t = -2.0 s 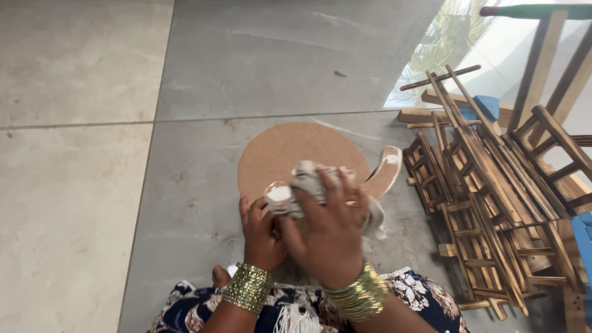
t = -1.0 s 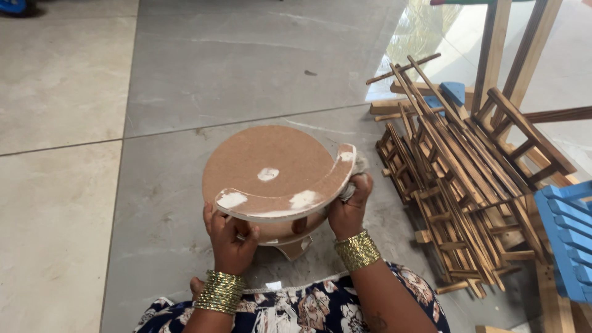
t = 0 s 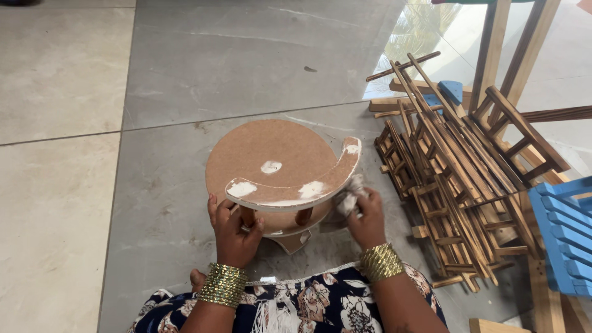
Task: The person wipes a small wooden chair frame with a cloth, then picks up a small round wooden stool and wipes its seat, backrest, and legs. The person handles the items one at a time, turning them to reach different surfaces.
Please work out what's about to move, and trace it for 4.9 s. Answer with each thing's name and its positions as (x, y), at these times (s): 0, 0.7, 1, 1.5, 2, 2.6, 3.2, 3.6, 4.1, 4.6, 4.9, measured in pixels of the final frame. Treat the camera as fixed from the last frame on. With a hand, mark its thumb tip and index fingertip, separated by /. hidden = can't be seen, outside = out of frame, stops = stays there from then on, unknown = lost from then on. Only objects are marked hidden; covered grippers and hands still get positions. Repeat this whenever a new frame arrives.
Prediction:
grey wiping cloth: (349, 198) (322, 233) (311, 179) (267, 139) (337, 216) (279, 224) (283, 128) (257, 183) (278, 242) (255, 201) (280, 239)
small round wooden stool with curved backrest: (272, 172) (272, 172) (274, 171) (276, 172) (282, 171) stops
left hand: (262, 221)/(251, 206) (263, 221)/(251, 206) (267, 220)/(257, 211) (269, 222)/(260, 213) (274, 219)/(264, 205) (262, 216)/(265, 197) (270, 211)/(273, 199) (270, 213)/(233, 189) (270, 212)/(251, 190) (233, 209)/(236, 190) (260, 210)/(259, 197)
right hand: (352, 208)/(353, 192) (333, 233)/(322, 215) (324, 219)/(308, 210) (272, 161)/(280, 150) (339, 234)/(332, 219) (283, 227)/(278, 201) (274, 134)/(284, 118) (267, 184)/(262, 175) (281, 264)/(275, 247) (254, 245)/(249, 231) (282, 269)/(274, 256)

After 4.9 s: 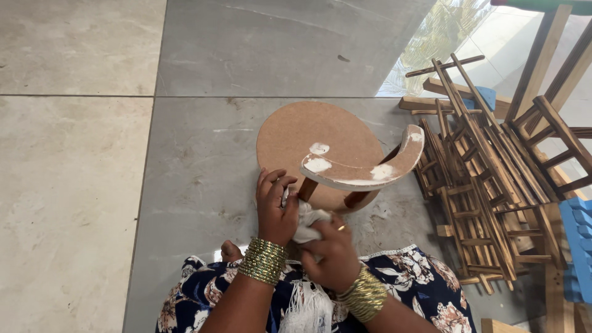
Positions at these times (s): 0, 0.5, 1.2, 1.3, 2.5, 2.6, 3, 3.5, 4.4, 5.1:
grey wiping cloth: (309, 223) (333, 176) (304, 204) (287, 191) (299, 195) (300, 193) (289, 196) (305, 218) (349, 214) (339, 210)
small round wooden stool with curved backrest: (320, 154) (317, 154) (316, 154) (316, 154) (318, 154) (318, 154) (314, 155) (314, 155) (309, 156) (308, 156)
left hand: (293, 192)/(293, 179) (289, 191)/(298, 187) (287, 195)/(287, 179) (269, 194)/(282, 177) (296, 195)/(296, 176) (298, 201)/(288, 169) (305, 206)/(284, 179) (336, 245)/(287, 204) (301, 216)/(281, 184) (300, 218)/(282, 185)
right hand: (308, 252)/(302, 238) (313, 195)/(319, 181) (300, 237)/(307, 215) (283, 218)/(292, 194) (296, 212)/(301, 186) (302, 206)/(297, 181) (286, 204)/(297, 179) (302, 236)/(308, 213) (338, 233)/(342, 225) (340, 211)/(347, 191)

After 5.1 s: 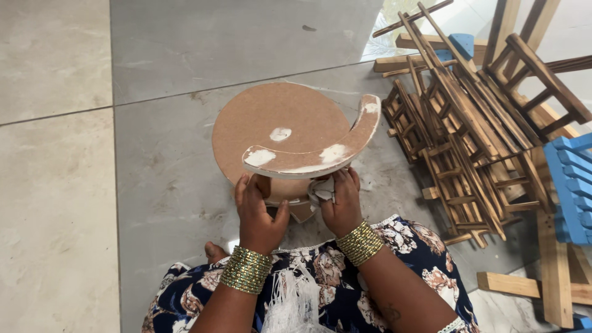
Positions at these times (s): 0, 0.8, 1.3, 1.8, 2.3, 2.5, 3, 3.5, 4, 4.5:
grey wiping cloth: (322, 190) (318, 189) (382, 137) (364, 158) (324, 204) hidden hidden hidden (248, 191) (260, 187)
small round wooden stool with curved backrest: (281, 141) (279, 141) (277, 142) (279, 141) (278, 140) (280, 140) (285, 139) (297, 134) (304, 132) (306, 132)
left hand: (284, 204)/(260, 175) (282, 206)/(255, 177) (280, 208)/(253, 177) (283, 209)/(253, 179) (280, 210)/(253, 179) (282, 209)/(254, 177) (288, 208)/(260, 178) (315, 199)/(273, 165) (326, 199)/(285, 167) (326, 200)/(288, 167)
right hand: (323, 191)/(327, 170) (313, 190)/(334, 162) (369, 154)/(390, 128) (347, 156)/(359, 141) (321, 205)/(322, 189) (299, 179)/(302, 164) (302, 184)/(282, 180) (274, 217)/(268, 203) (259, 206)/(254, 182) (264, 192)/(259, 176)

